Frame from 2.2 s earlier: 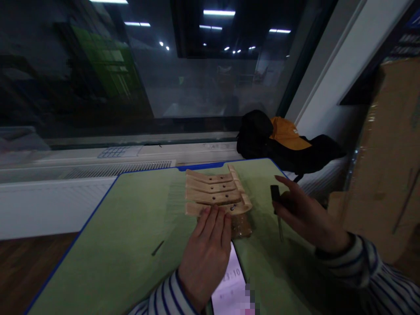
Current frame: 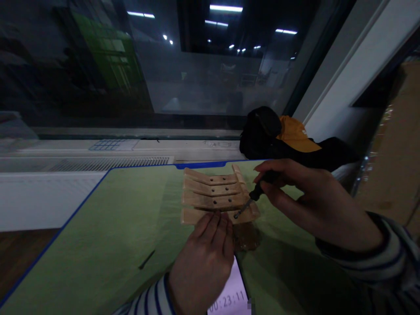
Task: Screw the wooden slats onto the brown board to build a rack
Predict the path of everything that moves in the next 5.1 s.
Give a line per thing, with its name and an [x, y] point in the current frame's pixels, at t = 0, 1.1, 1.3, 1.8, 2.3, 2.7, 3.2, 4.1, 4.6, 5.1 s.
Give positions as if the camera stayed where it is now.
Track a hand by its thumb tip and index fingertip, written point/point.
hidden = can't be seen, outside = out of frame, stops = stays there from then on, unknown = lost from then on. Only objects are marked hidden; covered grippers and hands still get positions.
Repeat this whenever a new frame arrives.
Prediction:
black-handled screwdriver: [259, 190] [255, 191] [254, 191] [251, 192] stops
right hand: [266, 188]/[256, 170] [262, 189]/[253, 171] [261, 191]/[252, 172] [257, 193]/[247, 173] [255, 194]/[247, 175] [254, 193]/[250, 173] [251, 198]/[243, 169] [248, 195]/[249, 169] [247, 194]/[250, 167] [253, 196]/[248, 169]

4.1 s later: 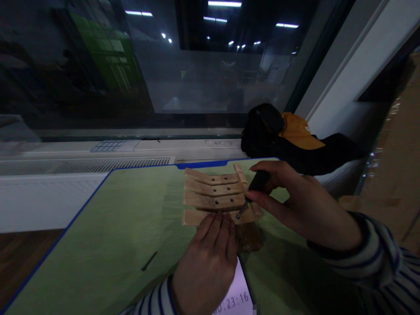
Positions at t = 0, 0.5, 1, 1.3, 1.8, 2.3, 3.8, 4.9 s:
left hand: [231, 244]/[235, 226] [231, 244]/[234, 225] [233, 242]/[235, 225] [232, 243]/[234, 226] [232, 243]/[234, 225] [231, 242]/[234, 224] [244, 211]/[243, 198] [252, 202]/[248, 200]
right hand: [251, 195]/[251, 169] [249, 194]/[252, 167] [256, 197]/[250, 169] [251, 199]/[251, 173] [250, 200]/[251, 172] [249, 200]/[243, 168] [256, 198]/[240, 169] [257, 187]/[241, 183]

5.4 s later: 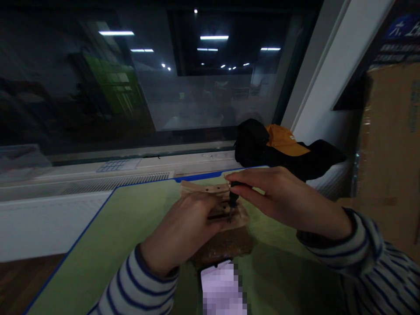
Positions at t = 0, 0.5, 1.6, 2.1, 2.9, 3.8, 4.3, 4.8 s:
left hand: [229, 220]/[232, 211] [224, 221]/[228, 221] [192, 246]/[193, 229] [185, 238]/[178, 221] [187, 235]/[183, 222] [186, 233]/[184, 214] [231, 248]/[228, 230] [228, 246]/[227, 230]
right hand: [237, 192]/[222, 182] [237, 190]/[225, 180] [239, 205]/[225, 181] [243, 205]/[227, 181] [240, 205]/[227, 179] [239, 202]/[226, 178] stops

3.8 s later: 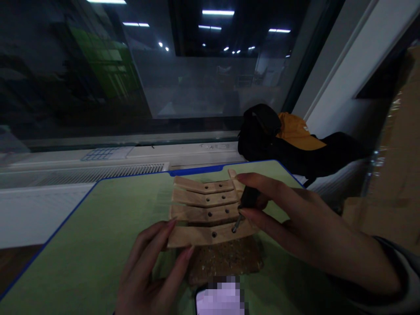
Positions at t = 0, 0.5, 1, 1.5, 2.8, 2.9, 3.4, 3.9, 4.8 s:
left hand: [179, 245]/[176, 222] [236, 266]/[231, 240] [232, 265]/[230, 240] [233, 266]/[230, 240] [232, 266]/[231, 239] [230, 262]/[230, 238] [232, 266]/[231, 241] [230, 268]/[231, 243] [232, 263]/[231, 239]
right hand: [251, 212]/[235, 179] [249, 214]/[234, 180] [249, 214]/[236, 178] [247, 212]/[240, 179] [245, 213]/[238, 178] [244, 213]/[237, 178] [246, 215]/[236, 172] stops

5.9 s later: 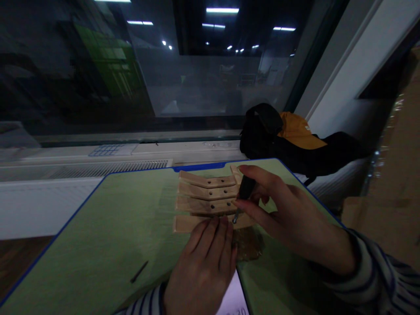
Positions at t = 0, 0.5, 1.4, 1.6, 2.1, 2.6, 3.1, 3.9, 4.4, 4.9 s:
right hand: [241, 205]/[240, 170] [246, 204]/[240, 166] [239, 207]/[240, 171] [241, 207]/[241, 169] [244, 203]/[243, 168] [244, 207]/[234, 175] [250, 204]/[239, 170] [247, 205]/[239, 172] [247, 203]/[240, 167] [244, 205]/[236, 169]

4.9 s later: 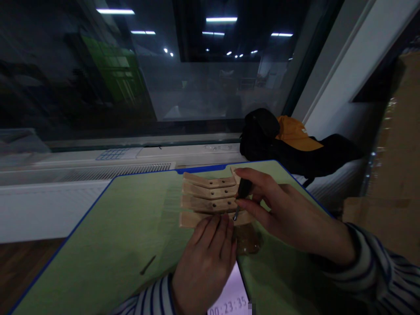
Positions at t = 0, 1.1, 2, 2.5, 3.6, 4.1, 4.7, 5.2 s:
left hand: [235, 243]/[235, 226] [234, 242]/[234, 226] [235, 242]/[233, 225] [234, 243]/[234, 225] [234, 242]/[234, 224] [233, 242]/[235, 225] [242, 204]/[237, 199] [242, 203]/[245, 200]
right hand: [242, 202]/[235, 170] [246, 201]/[236, 170] [245, 203]/[236, 172] [244, 203]/[234, 170] [245, 201]/[234, 173] [246, 202]/[234, 176] [250, 198]/[236, 172] [254, 195]/[239, 172]

